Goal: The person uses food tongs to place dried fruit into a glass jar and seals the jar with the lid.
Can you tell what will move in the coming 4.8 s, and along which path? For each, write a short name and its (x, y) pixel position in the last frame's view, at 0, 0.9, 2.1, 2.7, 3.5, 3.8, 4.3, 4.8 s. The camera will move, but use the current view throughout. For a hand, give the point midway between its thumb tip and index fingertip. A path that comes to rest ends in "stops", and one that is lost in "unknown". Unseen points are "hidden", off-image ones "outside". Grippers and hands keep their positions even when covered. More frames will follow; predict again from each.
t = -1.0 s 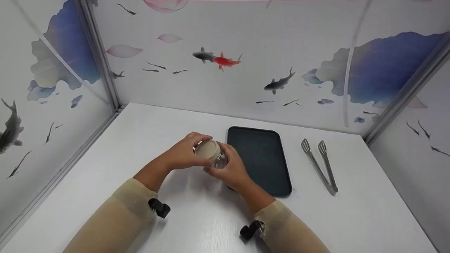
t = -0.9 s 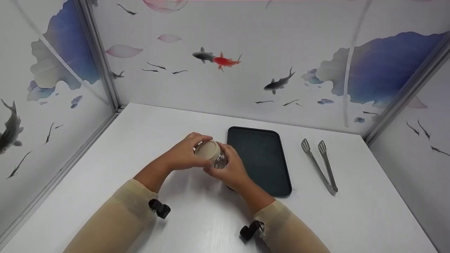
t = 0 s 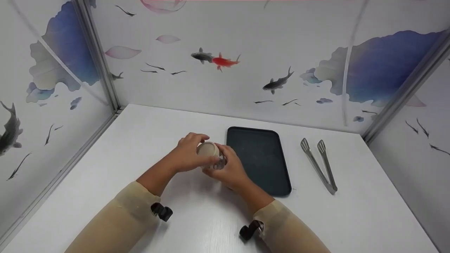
beige round jar lid: (207, 151) (207, 151) (207, 152) (208, 150) (208, 150) (209, 151) (211, 147) (215, 144)
right hand: (211, 157) (212, 156) (212, 157) (213, 155) (213, 155) (213, 155) (217, 151) (222, 148)

